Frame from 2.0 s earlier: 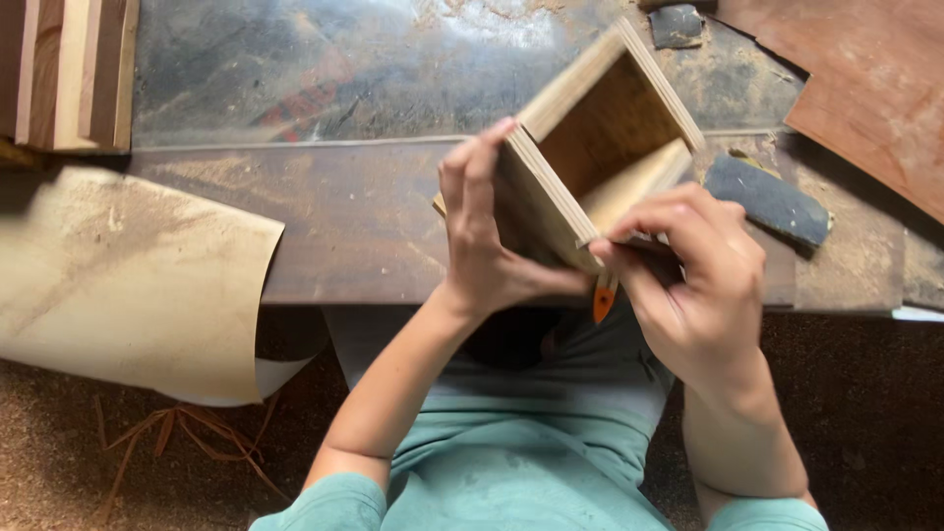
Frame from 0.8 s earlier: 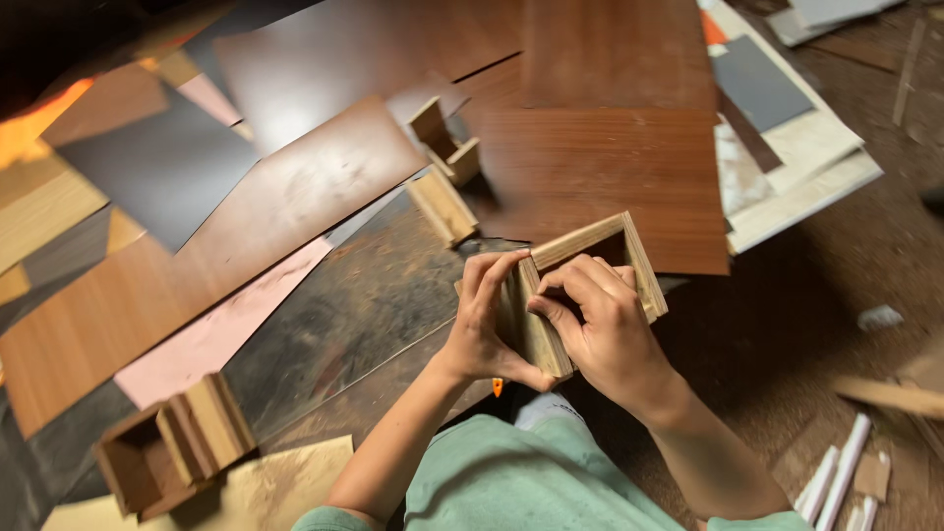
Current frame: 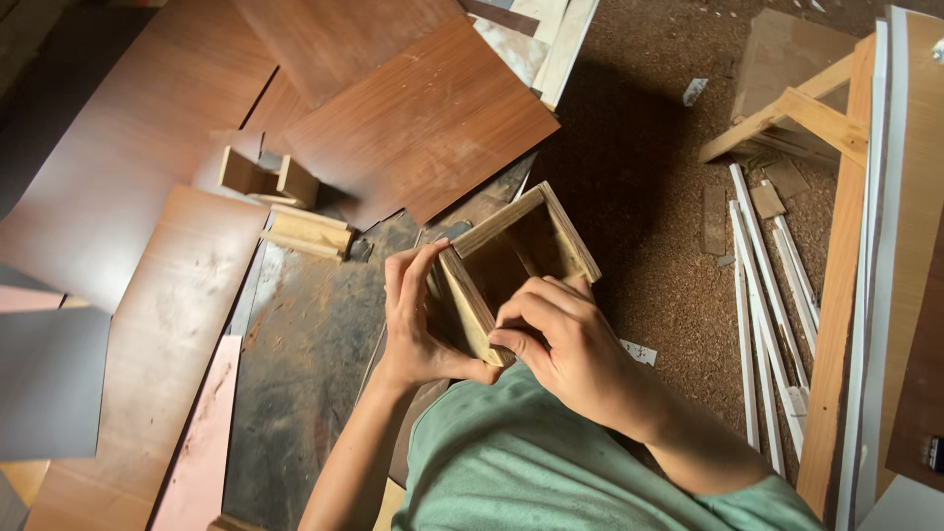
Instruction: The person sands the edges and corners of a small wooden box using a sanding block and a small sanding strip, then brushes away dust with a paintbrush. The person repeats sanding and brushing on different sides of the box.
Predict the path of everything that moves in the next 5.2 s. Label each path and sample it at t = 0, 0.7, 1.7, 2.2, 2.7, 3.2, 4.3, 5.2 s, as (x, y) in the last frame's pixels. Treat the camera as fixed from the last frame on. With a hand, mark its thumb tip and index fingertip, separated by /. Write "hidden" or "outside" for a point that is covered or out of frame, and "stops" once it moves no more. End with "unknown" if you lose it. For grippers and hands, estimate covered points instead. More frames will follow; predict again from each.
open light plywood box: (513, 265) (475, 271) (447, 236) (396, 266) (354, 203) (273, 218) (329, 312) (349, 333)
small folded brown sandpaper strip: (516, 330) (488, 351) (454, 303) (345, 231) (351, 146) (343, 267) (310, 342) (277, 340)
left hand: (513, 373)/(444, 247) (489, 373)/(397, 253) (466, 349)/(366, 227) (438, 340)/(322, 238) (427, 275)/(281, 225) (380, 272)/(206, 295) (414, 392)/(247, 350) (413, 397)/(258, 347)
right hand: (485, 328)/(501, 318) (459, 362)/(476, 349) (423, 316)/(436, 299) (331, 250)/(337, 239) (326, 160)/(334, 149) (326, 286)/(324, 279) (285, 356)/(291, 350) (258, 350)/(257, 341)

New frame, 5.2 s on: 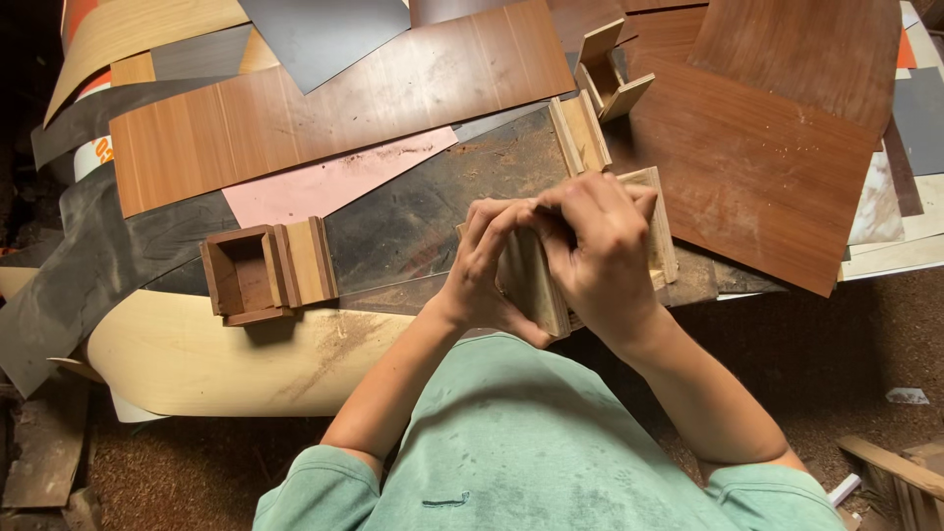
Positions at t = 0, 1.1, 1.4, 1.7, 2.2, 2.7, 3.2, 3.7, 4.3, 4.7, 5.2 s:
open light plywood box: (578, 258) (585, 228) (588, 238) (582, 244) (580, 231) (565, 213) (566, 204) (562, 244) (580, 254) (577, 230) (576, 221)
small folded brown sandpaper strip: (552, 220) (542, 248) (547, 228) (553, 234) (556, 276) (623, 240) (541, 264) (534, 215) (556, 204) (740, 217) (547, 263)
left hand: (557, 335)/(529, 208) (568, 318)/(515, 202) (567, 322)/(524, 206) (562, 333)/(516, 211) (561, 308)/(522, 203) (555, 313)/(488, 194) (561, 297)/(487, 193) (555, 320)/(516, 205) (554, 342)/(524, 212) (550, 332)/(493, 206) (552, 331)/(504, 200)
right hand: (533, 212)/(543, 208) (529, 252)/(534, 246) (527, 225)/(538, 215) (533, 235)/(541, 227) (532, 278)/(542, 266) (601, 227)/(613, 228) (521, 261)/(533, 255) (518, 211)/(527, 206) (533, 191)/(549, 190) (719, 193)/(730, 206) (523, 253)/(535, 246)

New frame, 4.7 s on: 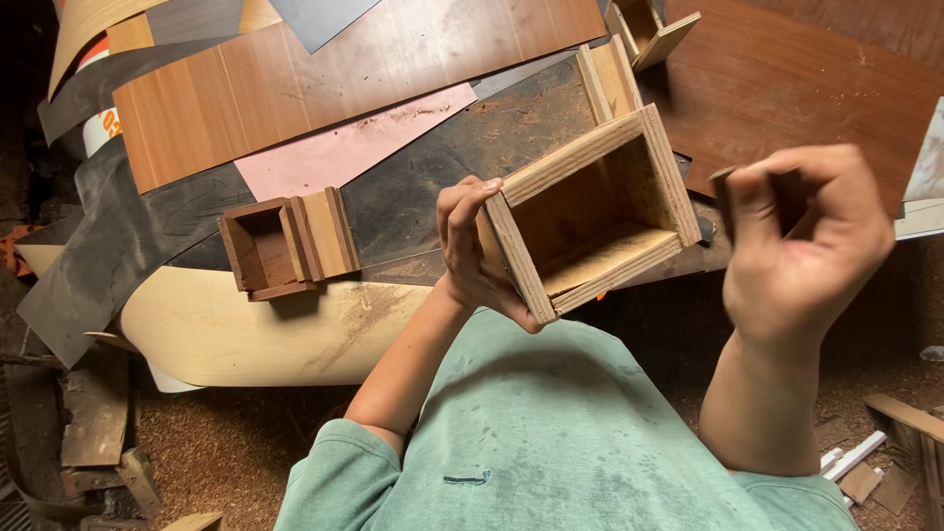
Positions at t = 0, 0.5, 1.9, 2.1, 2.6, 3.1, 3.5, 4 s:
open light plywood box: (584, 215) (582, 205) (572, 177) (571, 183) (575, 195) (577, 193) (579, 196) (569, 201)
small folded brown sandpaper strip: (764, 201) (552, 253) (569, 271) (566, 270) (561, 258) (561, 257) (551, 246) (658, 172)
left hand: (555, 323)/(493, 190) (557, 319)/(505, 184) (567, 279)/(483, 167) (562, 293)/(486, 171) (559, 291)/(492, 171) (562, 291)/(498, 169) (557, 287)/(501, 168) (557, 297)/(492, 169)
right hand: (742, 175)/(753, 188) (526, 242)/(540, 235) (541, 272)/(553, 258) (539, 261)/(551, 250) (539, 259)/(554, 250) (536, 256)/(550, 247) (531, 251)/(544, 239) (621, 161)/(641, 165)

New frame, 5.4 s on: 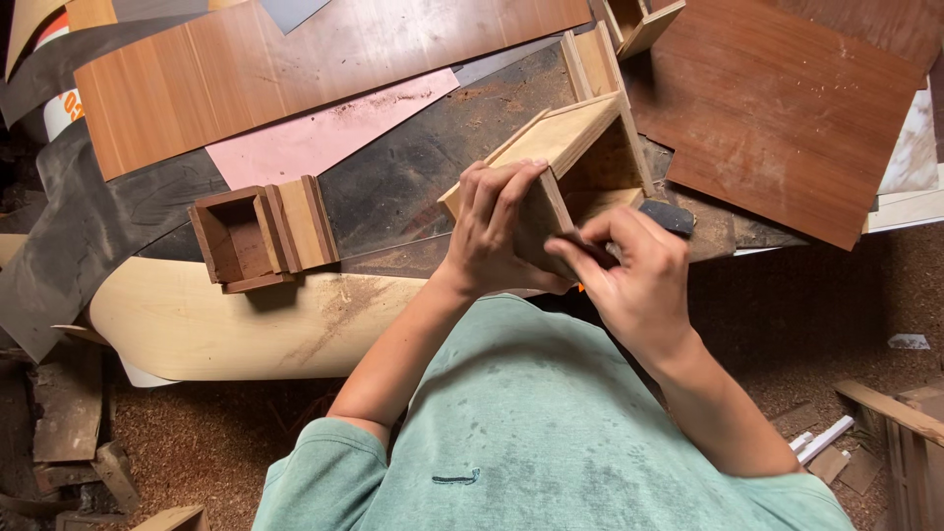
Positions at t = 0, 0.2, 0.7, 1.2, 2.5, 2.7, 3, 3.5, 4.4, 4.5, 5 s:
open light plywood box: (561, 177) (560, 172) (567, 190) (601, 208) (586, 165) (572, 166) (561, 179) (548, 191) (530, 181) stops
small folded brown sandpaper strip: (587, 248) (586, 235) (596, 217) (748, 187) hidden hidden hidden (588, 157) (574, 196) (571, 194) (586, 186)
left hand: (575, 278)/(536, 165) (578, 279)/(536, 168) (585, 286)/(562, 186) (581, 302)/(527, 172) (567, 170)/(543, 148) (553, 175)/(528, 153) (587, 220)/(526, 166) (572, 235)/(510, 184) (552, 230)/(499, 192) (553, 231)/(504, 190) (545, 227)/(533, 211)
right hand: (554, 246)/(584, 242) (549, 231)/(581, 228) (560, 222)/(597, 223) (759, 153)/(758, 171) (624, 134)/(599, 142) (606, 126)/(592, 144) (593, 140)/(583, 158) (579, 151)/(577, 158) (568, 173)/(570, 183) (565, 177)/(570, 183) (582, 184)/(581, 180)

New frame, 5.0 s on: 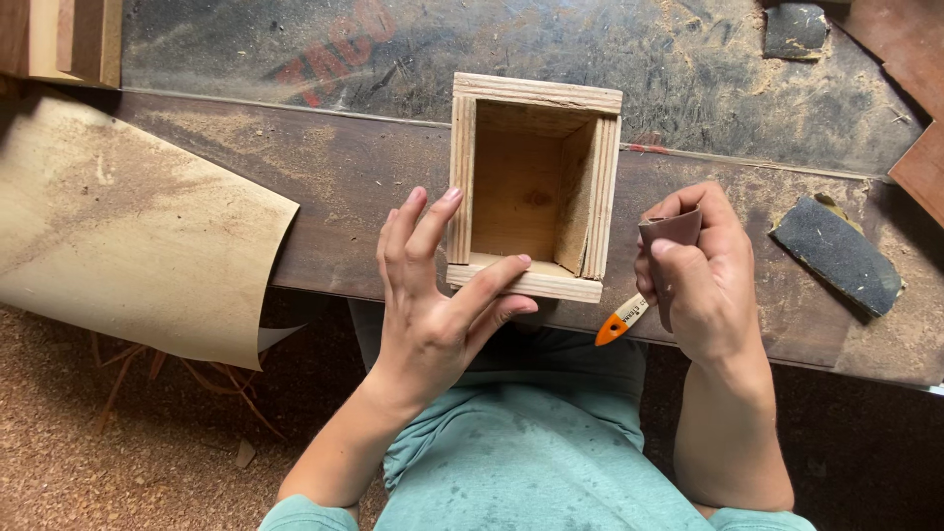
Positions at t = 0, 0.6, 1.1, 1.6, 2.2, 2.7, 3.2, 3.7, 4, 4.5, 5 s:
open light plywood box: (533, 187) (530, 183) (523, 183) (519, 172) (519, 175) (516, 183) (514, 187) (511, 189) (512, 190) (493, 183) (488, 184)
small folded brown sandpaper strip: (670, 243) (644, 246) (593, 220) (600, 162) (593, 189) (577, 237) (584, 189) (608, 132) (600, 158) (584, 239) (567, 239)
left hand: (532, 306)/(519, 261) (536, 308)/(511, 240) (534, 293)/(523, 265) (531, 282)/(519, 256) (532, 285)/(520, 255) (531, 289)/(518, 262) (529, 292)/(517, 264) (523, 291)/(511, 268) (524, 292)/(512, 270) (527, 293)/(504, 248) (541, 299)/(530, 243)
right hand: (661, 235)/(663, 221) (648, 238)/(644, 239) (586, 213)/(612, 220) (584, 171)/(618, 179) (579, 186)/(610, 189) (569, 237)/(593, 230) (574, 191)/(597, 191) (591, 135)/(614, 141) (580, 183)/(611, 189) (581, 217)/(583, 229) (562, 232)/(565, 231)

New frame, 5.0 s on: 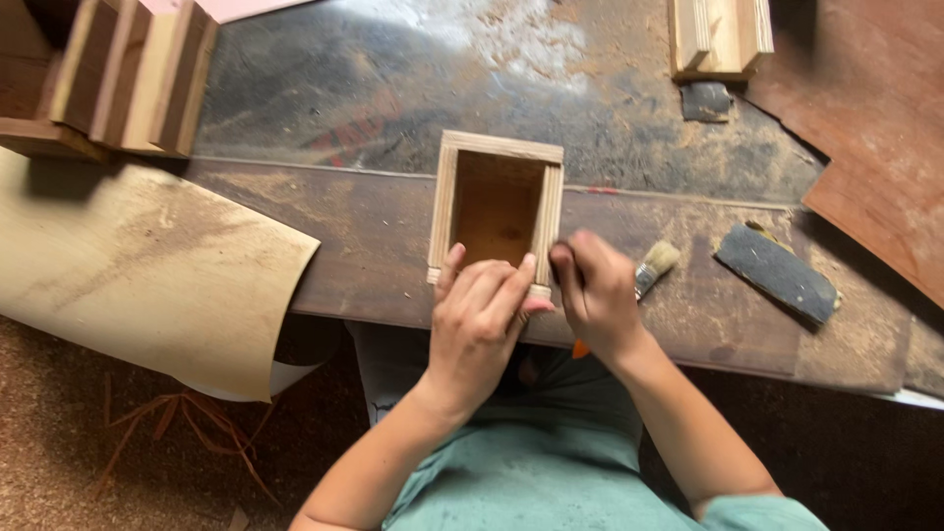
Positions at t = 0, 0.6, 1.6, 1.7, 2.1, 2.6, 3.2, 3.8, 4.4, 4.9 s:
small folded brown sandpaper strip: (559, 255) (564, 228) (549, 237) (548, 201) (549, 227) (546, 244) (554, 181) (559, 207) (549, 216) (546, 251)
left hand: (542, 303)/(530, 256) (538, 299)/(530, 256) (551, 297)/(524, 273) (551, 296)/(522, 272) (554, 294)/(522, 271) (554, 295)/(526, 271) (554, 299)/(525, 277) stops
right hand: (555, 247)/(557, 251) (563, 215)/(559, 234) (541, 238)/(574, 242) (538, 201)/(569, 206) (540, 234)/(569, 231) (541, 247)/(571, 242) (544, 182)/(579, 188) (552, 203)/(578, 214) (543, 218)/(571, 220) (540, 257)/(566, 257)

